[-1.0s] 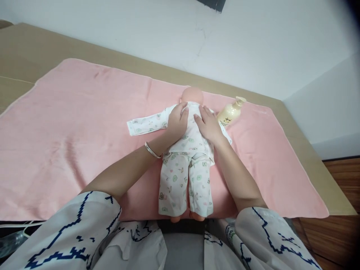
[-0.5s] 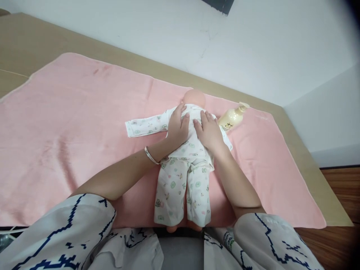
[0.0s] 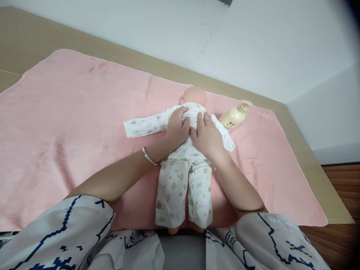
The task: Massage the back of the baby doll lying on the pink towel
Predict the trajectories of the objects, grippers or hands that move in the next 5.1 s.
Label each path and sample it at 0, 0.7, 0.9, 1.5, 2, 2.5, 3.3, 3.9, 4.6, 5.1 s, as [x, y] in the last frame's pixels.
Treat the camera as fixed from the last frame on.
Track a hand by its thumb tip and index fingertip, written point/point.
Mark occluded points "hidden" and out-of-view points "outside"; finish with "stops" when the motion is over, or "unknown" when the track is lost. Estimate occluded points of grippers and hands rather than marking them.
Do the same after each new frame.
left hand: [186, 118]/[189, 109] [190, 118]/[187, 108] [188, 116]/[187, 107] [189, 116]/[190, 108] [191, 119]/[189, 111] [193, 123]/[192, 127] [193, 124]/[193, 116] [193, 125]/[191, 113] [192, 123]/[192, 113] [189, 118]/[190, 110]
right hand: [191, 126]/[199, 112] [196, 121]/[199, 111] [192, 124]/[194, 115] [196, 129]/[193, 119] [200, 124]/[200, 118] [200, 124]/[199, 118] [199, 120]/[201, 109] [200, 124]/[195, 124] [197, 119]/[198, 111] [196, 127]/[195, 117]

